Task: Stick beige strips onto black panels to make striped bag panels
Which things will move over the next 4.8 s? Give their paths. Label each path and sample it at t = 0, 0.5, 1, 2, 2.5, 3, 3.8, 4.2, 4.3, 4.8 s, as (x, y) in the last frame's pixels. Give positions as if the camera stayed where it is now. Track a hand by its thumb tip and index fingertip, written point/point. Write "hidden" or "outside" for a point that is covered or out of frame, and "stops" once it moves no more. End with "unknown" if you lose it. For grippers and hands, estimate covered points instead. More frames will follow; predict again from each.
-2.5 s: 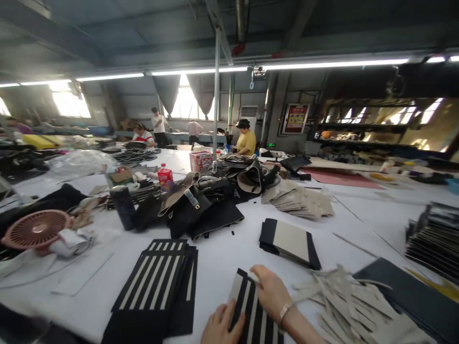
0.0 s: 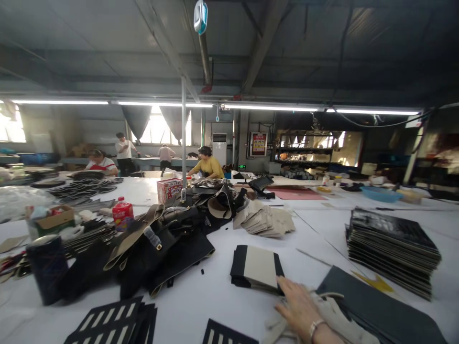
black panel with beige stripes: (228, 337) outside outside stops
black and beige panel: (259, 266) (259, 263) outside outside outside outside outside outside outside outside
bunch of beige strips: hidden hidden hidden hidden hidden hidden hidden (243, 340) outside outside
right hand: (282, 304)/(278, 279) (257, 271)/(256, 279) outside outside outside unknown

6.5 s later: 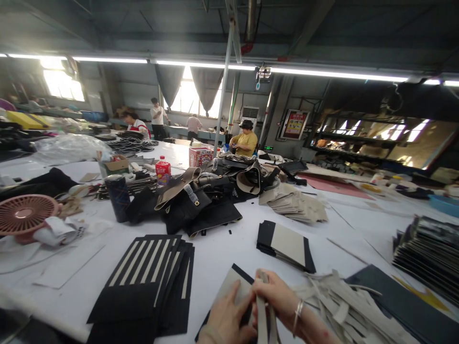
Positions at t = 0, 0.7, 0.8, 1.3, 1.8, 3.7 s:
black and beige panel: (235, 308) (231, 295) (231, 293) (239, 321) (240, 306) (252, 307)
bunch of beige strips: (264, 313) (243, 279) (243, 280) (250, 280) (260, 309) (253, 278)
right hand: (252, 296)/(251, 291) (246, 291)/(246, 287) (243, 296)/(244, 293) (246, 290)/(248, 292) (243, 284)/(246, 292) (266, 288)/(250, 276)

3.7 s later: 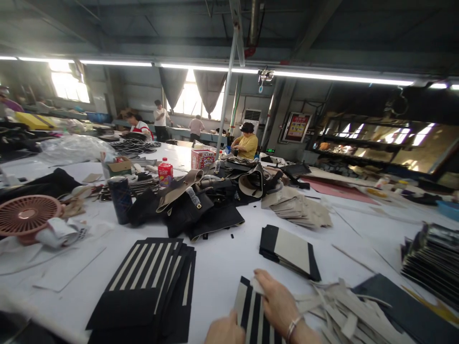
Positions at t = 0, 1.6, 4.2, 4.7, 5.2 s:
black and beige panel: (256, 317) (257, 334) (201, 295) (140, 279) (140, 279)
black and beige panel: (290, 250) (290, 250) (290, 250) (292, 246) (264, 255)
bunch of beige strips: (257, 286) (251, 307) hidden hidden hidden
right hand: (270, 297)/(253, 283) (259, 314)/(249, 311) unknown

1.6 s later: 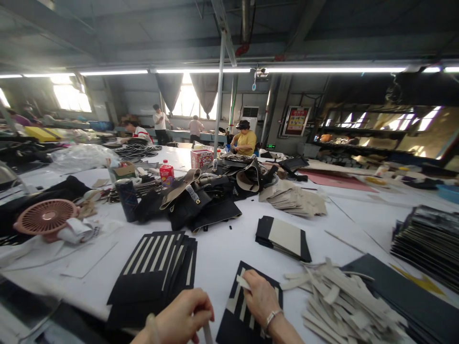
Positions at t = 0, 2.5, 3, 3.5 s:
black and beige panel: (251, 306) (199, 271) (149, 266) (149, 266)
black and beige panel: (284, 236) (284, 236) (285, 233) (258, 240)
left hand: (208, 317)/(212, 320) (187, 257)/(186, 234) unknown

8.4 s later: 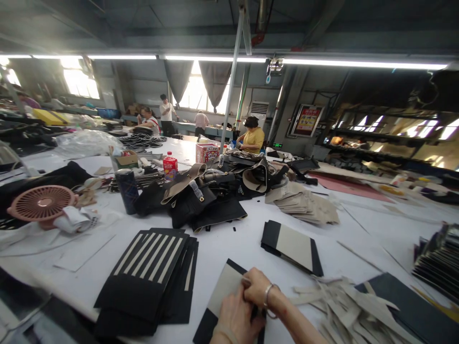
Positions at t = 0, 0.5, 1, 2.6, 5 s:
black and beige panel: (229, 304) (232, 310) (234, 302) (244, 306) (249, 302)
bunch of beige strips: (247, 281) (253, 283) (265, 298) (264, 300) (235, 296)
left hand: (261, 321)/(257, 291) outside/(247, 340) (249, 319)/(247, 286) (243, 338)/(246, 298) unknown
right hand: (251, 295)/(248, 293) (243, 294)/(249, 297) (247, 277)/(250, 276) (244, 272)/(250, 283) (250, 298)/(236, 281)

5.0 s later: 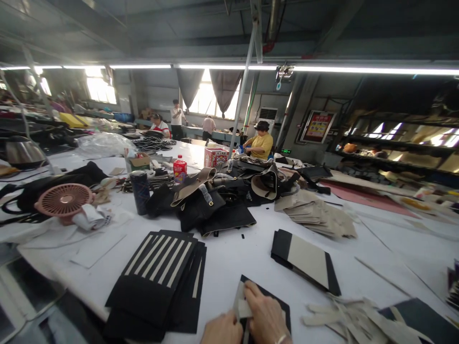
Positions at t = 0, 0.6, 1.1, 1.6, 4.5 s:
black and beige panel: (260, 317) (262, 315) (258, 322) (256, 334) hidden
bunch of beige strips: (244, 309) (243, 319) (243, 318) (241, 318) hidden
single beige strip: hidden (235, 307) (226, 332) hidden hidden
right hand: (261, 312)/(245, 292) (261, 329)/(242, 290) (260, 326)/(242, 289) (260, 326)/(242, 291) (321, 319)/(308, 288)

